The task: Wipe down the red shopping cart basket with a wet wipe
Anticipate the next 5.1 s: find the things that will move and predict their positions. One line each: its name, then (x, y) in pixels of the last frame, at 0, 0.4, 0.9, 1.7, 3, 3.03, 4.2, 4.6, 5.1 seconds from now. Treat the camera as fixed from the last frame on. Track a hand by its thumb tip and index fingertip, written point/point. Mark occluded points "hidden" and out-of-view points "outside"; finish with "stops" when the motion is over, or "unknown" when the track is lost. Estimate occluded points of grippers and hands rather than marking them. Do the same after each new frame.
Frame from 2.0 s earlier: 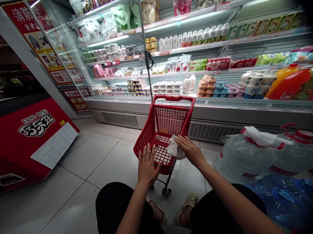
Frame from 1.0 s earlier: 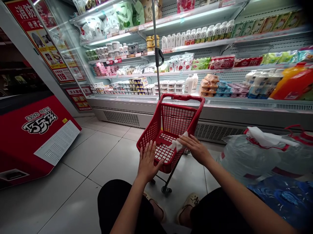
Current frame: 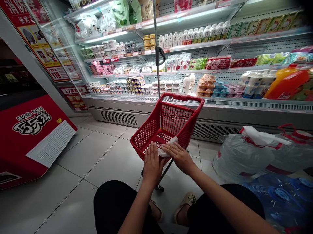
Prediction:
white wet wipe: (167, 148) (175, 137) (180, 135) (189, 134) (183, 135) (180, 136) (174, 144) (187, 131) (165, 146)
left hand: (165, 157)/(157, 144) (157, 155)/(149, 142) (159, 156)/(153, 141) (161, 154)/(159, 142) (169, 157)/(164, 142) (169, 157)/(164, 142) (161, 160)/(159, 145) (160, 158)/(158, 144) (161, 157)/(154, 144)
right hand: (173, 153)/(162, 146) (176, 144)/(168, 137) (182, 143)/(173, 134) (192, 141)/(183, 131) (183, 143)/(176, 132) (180, 145)/(173, 134) (175, 152)/(168, 140) (190, 139)/(184, 128) (168, 152)/(161, 142)

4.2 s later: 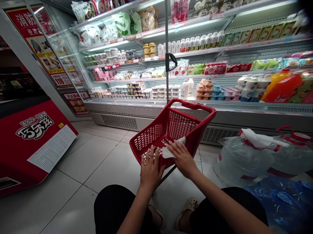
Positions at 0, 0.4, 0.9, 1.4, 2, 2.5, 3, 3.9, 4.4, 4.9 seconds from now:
small red shopping cart: (170, 138) (168, 136) (165, 135) (165, 135) (165, 135) (163, 133) (160, 132) (159, 131) stops
white wet wipe: (174, 148) (186, 135) (166, 149) (180, 132) (165, 158) (172, 141) (174, 143) (178, 143) (175, 151) (172, 150)
left hand: (162, 163)/(159, 148) (161, 162)/(158, 148) (161, 161)/(155, 147) (152, 161)/(150, 148) (160, 165)/(156, 149) (163, 159)/(159, 144) (155, 158)/(155, 144) (167, 163)/(166, 147) (158, 158)/(156, 144) (163, 160)/(160, 144)
right hand: (175, 155)/(168, 144) (190, 142)/(183, 132) (168, 156)/(161, 145) (181, 139)/(176, 129) (169, 164)/(160, 155) (175, 154)/(170, 143) (179, 155)/(172, 145) (181, 154)/(175, 145) (177, 161)/(171, 151) (167, 161)/(163, 150)

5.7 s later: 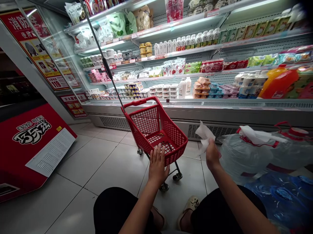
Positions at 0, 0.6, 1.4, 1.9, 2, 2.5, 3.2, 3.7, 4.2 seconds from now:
white wet wipe: (205, 138) (175, 149) (179, 152) (180, 151) (182, 150) (174, 156) (179, 146) (174, 154) (183, 151)
left hand: (167, 163)/(165, 147) (167, 170)/(165, 151) (163, 168)/(164, 152) (165, 169)/(166, 152) (165, 169)/(166, 153) (162, 170)/(164, 153) (163, 169)/(165, 153) (162, 169)/(164, 154) (168, 171)/(166, 153)
right hand: (208, 140)/(205, 136) (172, 159)/(167, 148) (178, 161)/(170, 153) (184, 154)/(180, 141) (185, 150)/(180, 140) (178, 168)/(171, 158) (186, 156)/(181, 146) (177, 168)/(170, 157) (175, 160)/(172, 149)

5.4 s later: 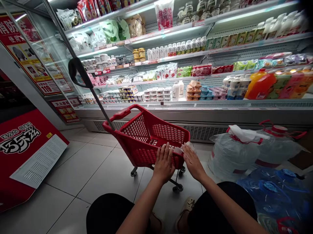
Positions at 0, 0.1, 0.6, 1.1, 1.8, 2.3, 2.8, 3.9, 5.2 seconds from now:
white wet wipe: (185, 149) (186, 150) (188, 144) (166, 146) (174, 142) (169, 139) (144, 142) (158, 144) (156, 144)
left hand: (173, 163)/(173, 148) (175, 164)/(175, 148) (150, 152)/(149, 141) (152, 153)/(151, 140) (150, 152)/(150, 139) (133, 153)/(139, 141) (139, 152)/(136, 140) (137, 155)/(141, 140) (139, 155)/(143, 140)
right hand: (183, 155)/(181, 145) (181, 158)/(179, 147) (183, 149)/(182, 140) (158, 154)/(154, 143) (166, 146)/(164, 136) (164, 146)/(160, 136) (138, 148)/(131, 139) (156, 151)/(150, 139) (151, 155)/(145, 142)

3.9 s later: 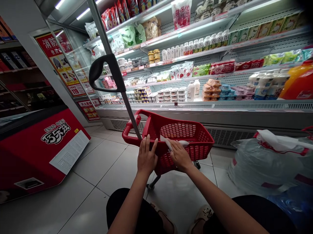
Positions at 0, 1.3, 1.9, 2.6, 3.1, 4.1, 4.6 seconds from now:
small red shopping cart: (168, 141) (170, 140) (171, 140) (165, 138) (165, 138) (160, 139) (161, 139)
white wet wipe: (174, 144) (172, 144) (194, 143) (202, 145) (195, 154) (192, 154) (196, 146)
left hand: (153, 153)/(158, 138) (155, 153)/(159, 139) (156, 153)/(161, 139) (154, 149)/(156, 134) (176, 162)/(184, 148) (167, 162)/(172, 152) (167, 158)/(166, 154)
right hand: (172, 151)/(166, 139) (167, 155)/(161, 141) (186, 150)/(184, 139) (204, 154)/(201, 142) (208, 167)/(195, 155) (201, 165)/(187, 157) (203, 156)/(193, 145)

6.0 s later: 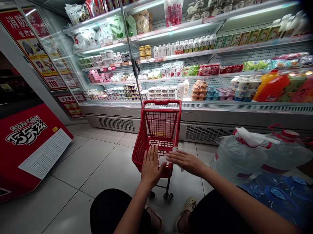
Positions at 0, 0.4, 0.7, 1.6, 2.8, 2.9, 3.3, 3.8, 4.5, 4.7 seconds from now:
small red shopping cart: (158, 138) (155, 139) (154, 139) (156, 139) (157, 137) (159, 137) (165, 139) stops
white wet wipe: (169, 159) (167, 136) (161, 154) (171, 149) (164, 145) (162, 147) (181, 133) (185, 135) (187, 132) (179, 137)
left hand: (166, 162)/(158, 147) (161, 165)/(156, 148) (159, 164)/(152, 146) (165, 167)/(158, 148) (149, 159)/(148, 146) (152, 159)/(149, 145) (159, 158)/(158, 145) (159, 159)/(166, 146) (153, 160)/(162, 148) (152, 160)/(160, 149)
right hand: (179, 161)/(167, 159) (179, 140)/(169, 134) (165, 166)/(154, 159) (172, 160)/(165, 159) (170, 153)/(161, 149) (170, 154)/(159, 149) (189, 142)/(178, 135) (188, 146)/(177, 139) (192, 139)/(184, 131) (192, 143)/(181, 137)

